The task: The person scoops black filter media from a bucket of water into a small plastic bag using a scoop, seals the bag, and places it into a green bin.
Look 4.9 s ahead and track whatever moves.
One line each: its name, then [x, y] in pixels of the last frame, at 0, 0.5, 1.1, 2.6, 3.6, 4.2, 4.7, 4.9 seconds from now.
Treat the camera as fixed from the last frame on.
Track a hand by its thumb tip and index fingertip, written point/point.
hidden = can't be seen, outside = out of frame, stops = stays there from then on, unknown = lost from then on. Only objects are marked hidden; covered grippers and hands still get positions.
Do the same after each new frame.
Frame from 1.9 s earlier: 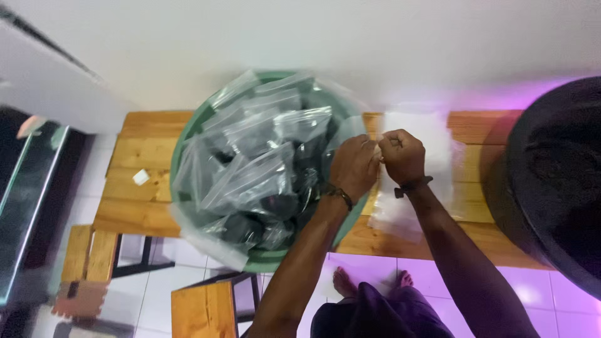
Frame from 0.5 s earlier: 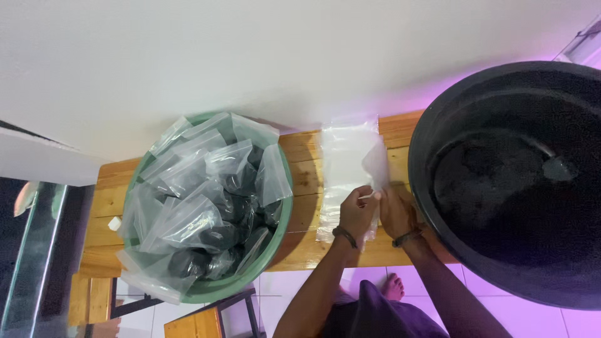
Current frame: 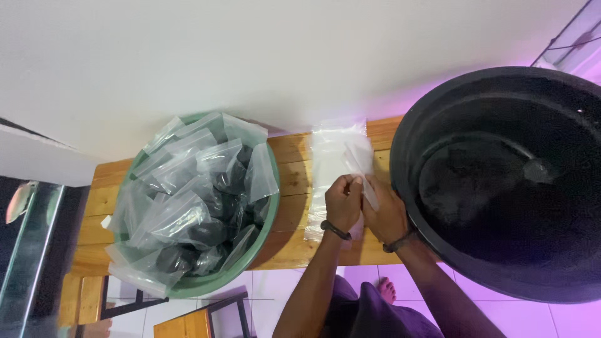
small clear zip bag: [361, 174] [388, 146] [451, 137] [496, 158] [462, 171] [446, 192] [436, 165] [434, 157]
small translucent scoop cup: [538, 171] [538, 171] [538, 171] [538, 171] [538, 171] [495, 159] [483, 163] [481, 168]
large black tub: [507, 183] [507, 183] [507, 183] [507, 183] [507, 183] [513, 197] [508, 190] [506, 193]
left hand: [358, 184]/[361, 186] [410, 165]/[401, 173] [479, 167]/[453, 174] [494, 163]/[475, 156] [451, 184]/[437, 184] [441, 204]/[428, 209] [422, 170]/[413, 174] [419, 159]/[408, 160]
right hand: [361, 199]/[365, 178] [405, 178]/[408, 164] [488, 181]/[506, 170] [514, 167]/[511, 164] [498, 166]/[503, 153] [469, 190]/[455, 178] [461, 161]/[481, 154] [470, 169]/[485, 163]

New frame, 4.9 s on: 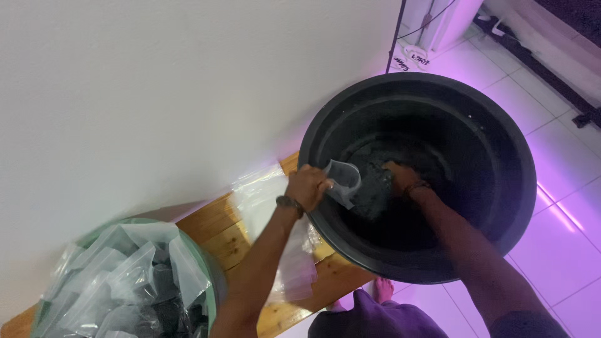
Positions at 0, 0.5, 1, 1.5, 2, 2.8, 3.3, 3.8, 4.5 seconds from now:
small clear zip bag: [343, 181] [337, 164] [352, 203] [350, 201] [349, 202] [350, 205] [344, 203] [341, 199] [341, 209]
small translucent scoop cup: [378, 187] [377, 201] [376, 215] [363, 252] [363, 270] [370, 230] [353, 261] [328, 299] hidden
large black tub: [417, 178] [407, 201] stops
left hand: [331, 188]/[322, 192] [325, 165]/[320, 162] [345, 214]/[336, 210] [343, 213]/[333, 215] [342, 214]/[334, 216] [343, 216]/[335, 220] [340, 213]/[332, 216] [337, 211]/[329, 218] [337, 211]/[330, 213]
right hand: [381, 170]/[391, 159] [383, 195]/[394, 195] [371, 218]/[372, 202] [362, 212]/[370, 210] [374, 243]/[374, 230] [379, 218]/[377, 184] [369, 249]/[352, 223] [380, 195]/[372, 183] [347, 196]/[339, 172]

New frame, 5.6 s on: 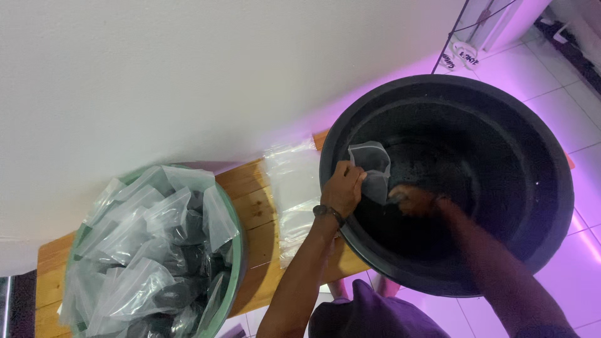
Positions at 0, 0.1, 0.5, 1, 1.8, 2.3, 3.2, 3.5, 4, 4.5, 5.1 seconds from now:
small translucent scoop cup: [396, 198] [403, 187] [406, 153] [388, 152] [392, 200] [410, 180] [389, 145] [394, 143] [424, 184] [401, 197] [396, 150]
right hand: [399, 212]/[390, 198] [407, 200]/[399, 186] [412, 158]/[408, 140] [390, 165]/[383, 139] [390, 212]/[386, 192] [418, 192]/[410, 173] [394, 159]/[386, 127] [398, 159]/[387, 136] [405, 200]/[399, 182] [410, 207]/[400, 196] [393, 165]/[394, 134]

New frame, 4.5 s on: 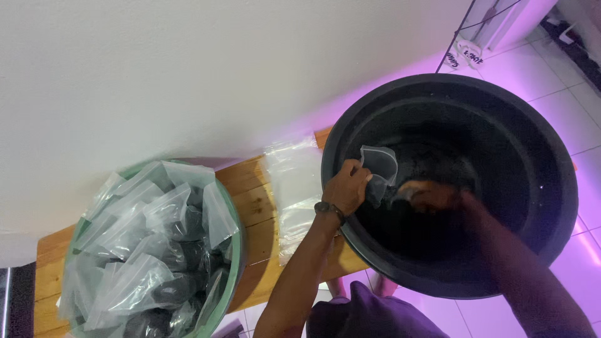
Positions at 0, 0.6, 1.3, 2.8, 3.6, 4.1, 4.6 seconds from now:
small translucent scoop cup: [403, 196] [400, 149] [414, 151] [402, 147] [413, 137] [391, 209] [419, 178]
right hand: [412, 206]/[401, 195] [397, 165]/[398, 133] [415, 169]/[418, 144] [394, 160]/[401, 131] [412, 157]/[416, 127] [391, 215]/[385, 201] [426, 189]/[412, 174]

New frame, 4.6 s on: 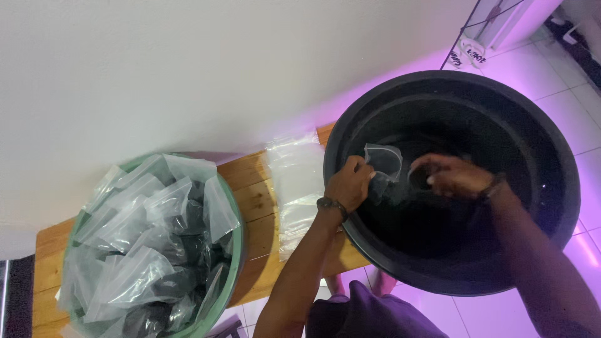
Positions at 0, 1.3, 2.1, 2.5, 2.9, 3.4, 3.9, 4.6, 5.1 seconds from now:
small translucent scoop cup: [422, 176] [413, 137] [397, 202] [415, 150] [395, 145] [415, 181] [396, 215] [412, 147] [396, 142]
right hand: [428, 187]/[415, 172] [414, 155]/[414, 129] [403, 215]/[390, 199] [413, 164]/[412, 139] [401, 158]/[396, 129] [419, 180]/[419, 159] [399, 218]/[392, 205] [407, 161]/[409, 134] [400, 156]/[397, 132]

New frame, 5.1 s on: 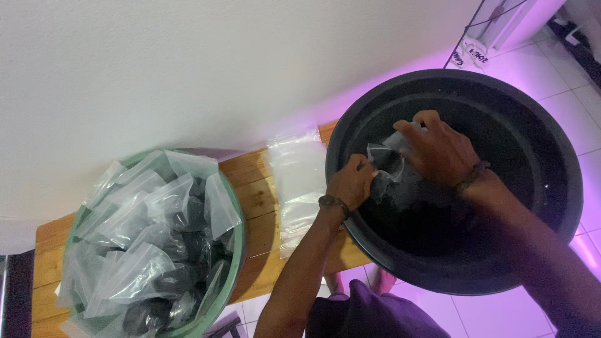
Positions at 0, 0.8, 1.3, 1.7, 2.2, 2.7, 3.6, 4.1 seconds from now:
small translucent scoop cup: [400, 141] [400, 212] [420, 178] [406, 147] [401, 137] [411, 178] [428, 149] [399, 143]
right hand: [404, 155]/[401, 130] [392, 223]/[386, 209] [422, 189]/[414, 170] [402, 162]/[405, 134] [408, 149]/[405, 125] [415, 188]/[418, 170] [431, 158]/[428, 144] [397, 156]/[399, 131]

